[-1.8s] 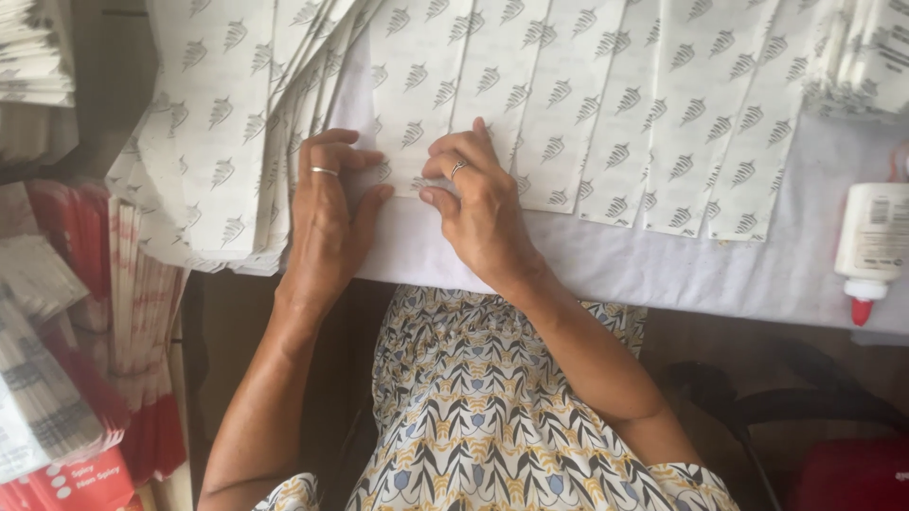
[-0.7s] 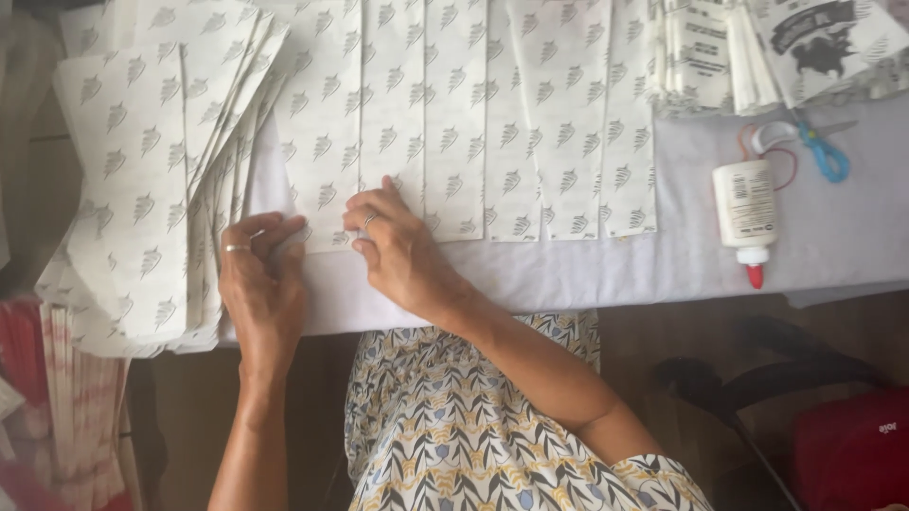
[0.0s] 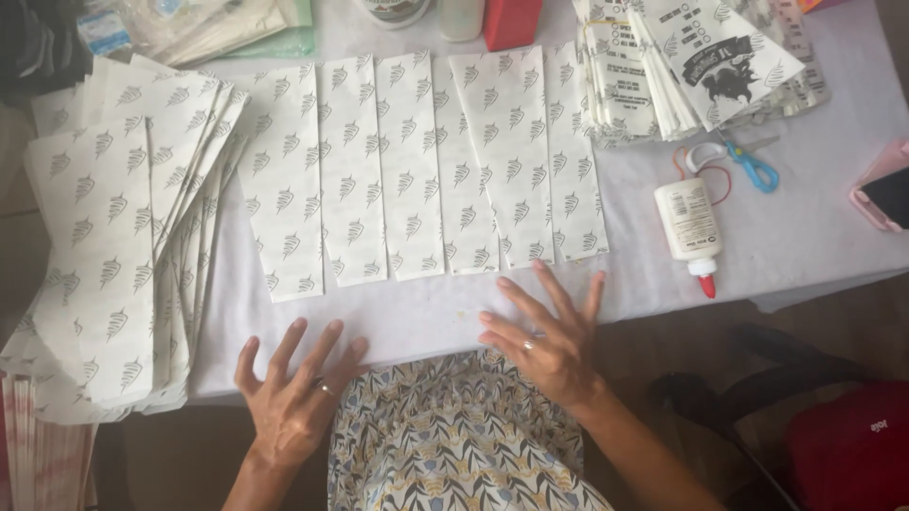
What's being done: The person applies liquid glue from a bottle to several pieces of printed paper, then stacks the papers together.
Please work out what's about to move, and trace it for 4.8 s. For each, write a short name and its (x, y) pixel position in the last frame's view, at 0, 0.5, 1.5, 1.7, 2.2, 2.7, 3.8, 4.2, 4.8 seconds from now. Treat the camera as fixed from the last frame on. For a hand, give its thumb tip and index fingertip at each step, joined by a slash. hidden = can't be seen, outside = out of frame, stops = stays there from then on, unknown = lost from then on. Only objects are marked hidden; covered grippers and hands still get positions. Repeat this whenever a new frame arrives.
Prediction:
bunch of leaf-printed paper sleeves: (419, 168) (419, 168) (422, 166) (411, 167) (421, 161) (431, 191) (378, 182) (385, 206) (400, 217)
left hand: (365, 355)/(360, 341) (289, 370)/(305, 359) (340, 229)/(291, 187) (393, 226)/(337, 179) (433, 195)/(375, 156) (422, 182)/(386, 176) (425, 225)/(406, 174) (411, 226)/(390, 172) (444, 236)/(416, 170)
right hand: (476, 332)/(481, 316) (559, 326)/(538, 325) (514, 201)/(560, 151) (461, 228)/(503, 167) (432, 227)/(464, 164) (462, 217)/(498, 154) (504, 216)/(483, 214) (521, 229)/(519, 224) (482, 239)/(532, 178)

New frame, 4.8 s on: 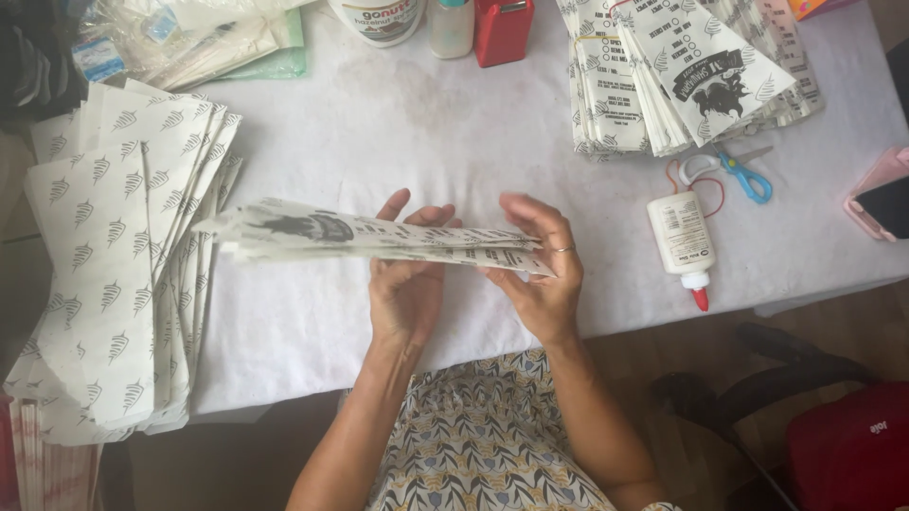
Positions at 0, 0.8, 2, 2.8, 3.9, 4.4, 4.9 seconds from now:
bunch of leaf-printed paper sleeves: (386, 240) (435, 261) (444, 266) (444, 264) (444, 262) (444, 268) (376, 382)
left hand: (430, 259)/(403, 191) (383, 277)/(339, 220) (389, 276)/(353, 223) (385, 271)/(352, 224) (383, 269)/(355, 224) (377, 278)/(360, 244) (563, 415)/(536, 356)
right hand: (468, 261)/(516, 201) (563, 254)/(577, 212) (648, 280)/(607, 191) (585, 251)/(590, 248) (587, 252)/(589, 233) (558, 263)/(567, 256) (534, 373)/(577, 328)

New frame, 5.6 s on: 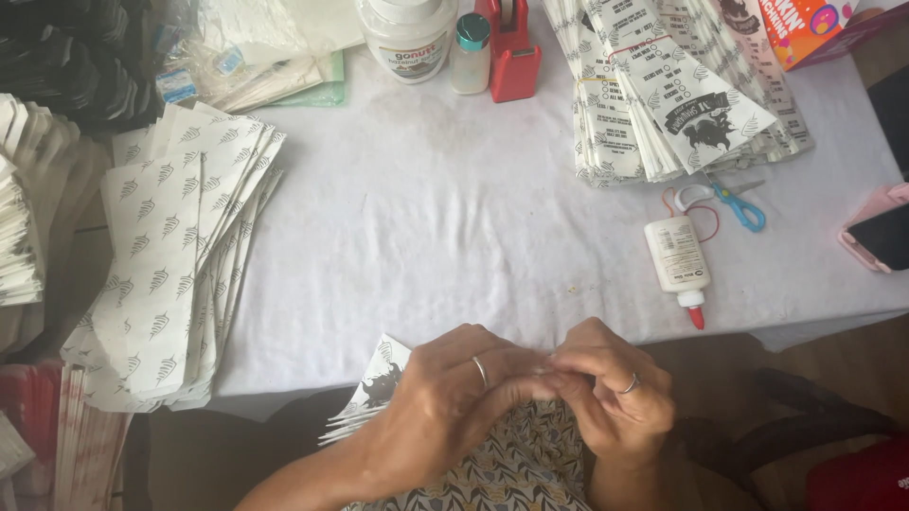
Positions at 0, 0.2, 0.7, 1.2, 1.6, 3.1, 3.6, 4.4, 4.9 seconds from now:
bunch of leaf-printed paper sleeves: (381, 383) (380, 383) (377, 380) (501, 399) (517, 370) hidden hidden hidden hidden
loose pile of leaf-printed papers: (173, 255) (173, 255) (173, 255) (173, 255) (173, 255) (181, 230) (229, 244) (267, 225) (267, 225)
leaf-printed paper sleeve: hidden hidden hidden hidden hidden hidden (371, 233) (519, 172) (525, 175)
left hand: (557, 395)/(554, 371) (546, 374)/(542, 367) (520, 342)/(519, 350) (532, 362)/(525, 360) (537, 349)/(533, 343) (140, 271)/(118, 213) (372, 244)/(314, 216) (520, 288)/(531, 273) (539, 285)/(539, 284)
right hand: (547, 369)/(552, 358) (532, 372)/(538, 367) (550, 377)/(558, 330) (534, 359)/(534, 357) (530, 348)/(530, 342) unknown

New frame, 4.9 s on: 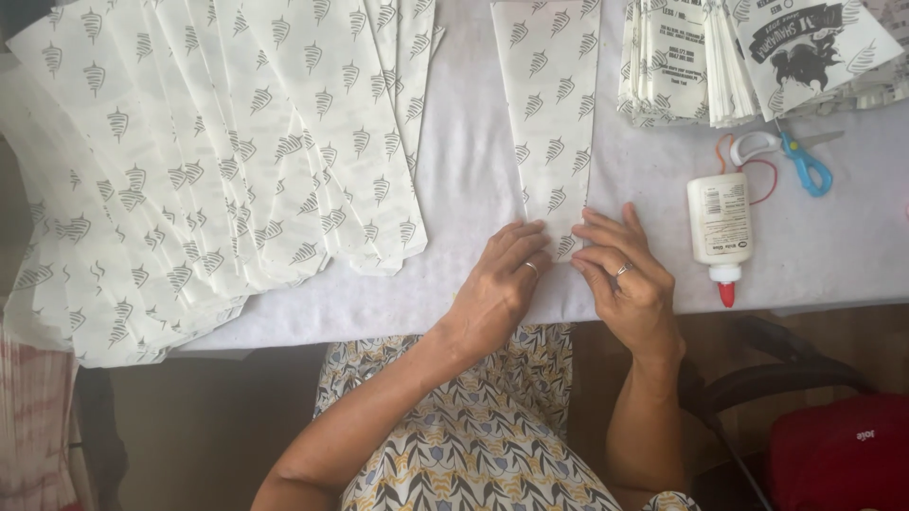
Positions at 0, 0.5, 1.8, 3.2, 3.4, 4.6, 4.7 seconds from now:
loose pile of leaf-printed papers: (206, 163) (206, 163) (206, 163) (206, 163) (206, 163) (104, 175) (138, 187)
leaf-printed paper sleeve: (550, 121) (549, 127) (595, 132) stops
leaf-printed paper sleeve: hidden hidden (513, 141) (529, 132) (524, 142) stops
leaf-printed paper sleeve: hidden hidden hidden hidden hidden (270, 97) (302, 112)
left hand: (549, 260)/(550, 258) (535, 255)/(546, 252) (514, 276)/(519, 258) (504, 257)/(529, 239) (494, 259)/(526, 238) (281, 171)/(277, 142) (330, 189)/(321, 155)
right hand: (569, 258)/(573, 257) (575, 253)/(576, 250) (533, 279)/(533, 259) (577, 251)/(584, 225) (567, 255)/(566, 227) (524, 265)/(523, 237) (524, 264)/(523, 237)

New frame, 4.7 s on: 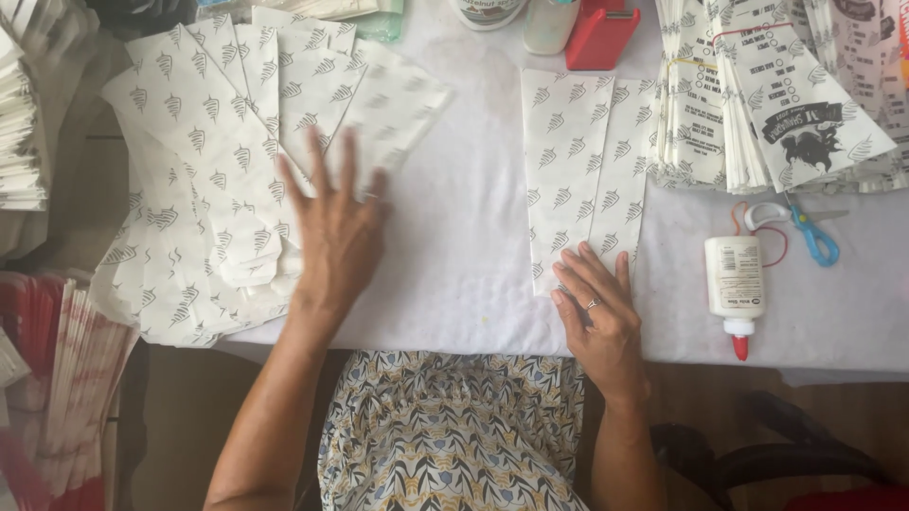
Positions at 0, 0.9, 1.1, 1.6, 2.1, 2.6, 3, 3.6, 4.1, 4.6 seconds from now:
leaf-printed paper sleeve: (372, 142) (505, 171) (507, 172) (514, 170) stops
leaf-printed paper sleeve: hidden hidden hidden hidden hidden hidden hidden hidden (234, 145) (268, 158)
left hand: (385, 208)/(384, 178) (519, 216)/(531, 186) (497, 273)/(500, 260) (504, 300)/(504, 285) (504, 289)/(501, 286) (488, 285)/(507, 272) (488, 284)/(516, 274) (485, 285)/(519, 273) (321, 234)/(346, 179) (358, 238)/(360, 194)
right hand: (553, 293)/(554, 267) (553, 286)/(558, 262) (552, 293)/(554, 269) (518, 303)/(523, 287) (518, 293)/(524, 291) (532, 291)/(529, 273) (554, 295)/(556, 273) (572, 297)/(580, 268) (532, 296)/(530, 272) (500, 299)/(502, 268)

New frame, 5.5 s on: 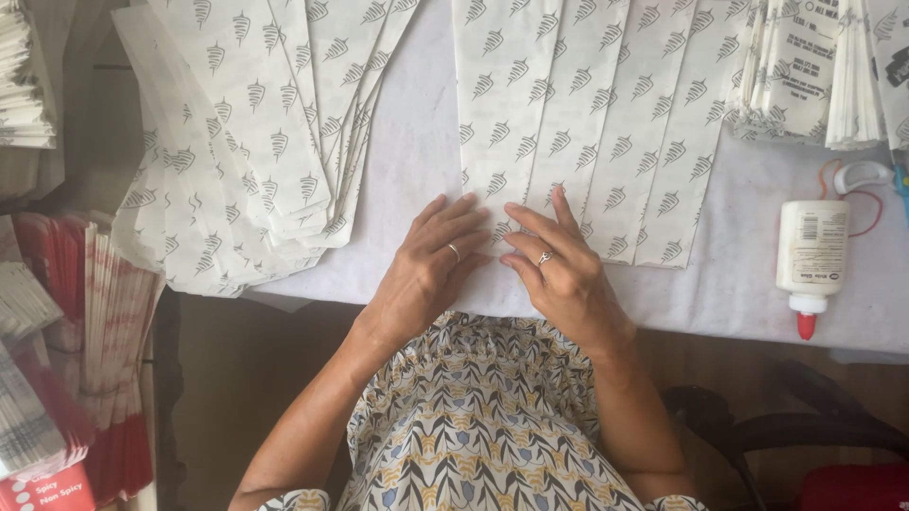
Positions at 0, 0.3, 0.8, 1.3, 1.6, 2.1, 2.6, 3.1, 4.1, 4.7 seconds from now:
loose pile of leaf-printed papers: (249, 128) (249, 128) (249, 128) (249, 128) (249, 128) (249, 128) (249, 128) (249, 128) (236, 125) (213, 125)
leaf-printed paper sleeve: hidden hidden hidden (265, 93) (314, 101) (444, 100) (442, 109) stops
left hand: (491, 255)/(489, 236) (489, 248)/(487, 238) (484, 234)/(487, 220) (327, 178)/(315, 141) (356, 184)/(351, 169) (451, 212)/(448, 167) (430, 252)/(432, 231) (423, 246)/(419, 241) (353, 137)/(354, 110) (227, 145)/(237, 75)
right hand: (500, 255)/(505, 235) (501, 252)/(506, 244) (501, 243)/(506, 237) (502, 245)/(502, 232) (502, 245)/(500, 229) (503, 248)/(501, 227) (483, 251)/(472, 233) (439, 249)/(446, 245) (443, 245)/(442, 240) (442, 243)/(440, 238)

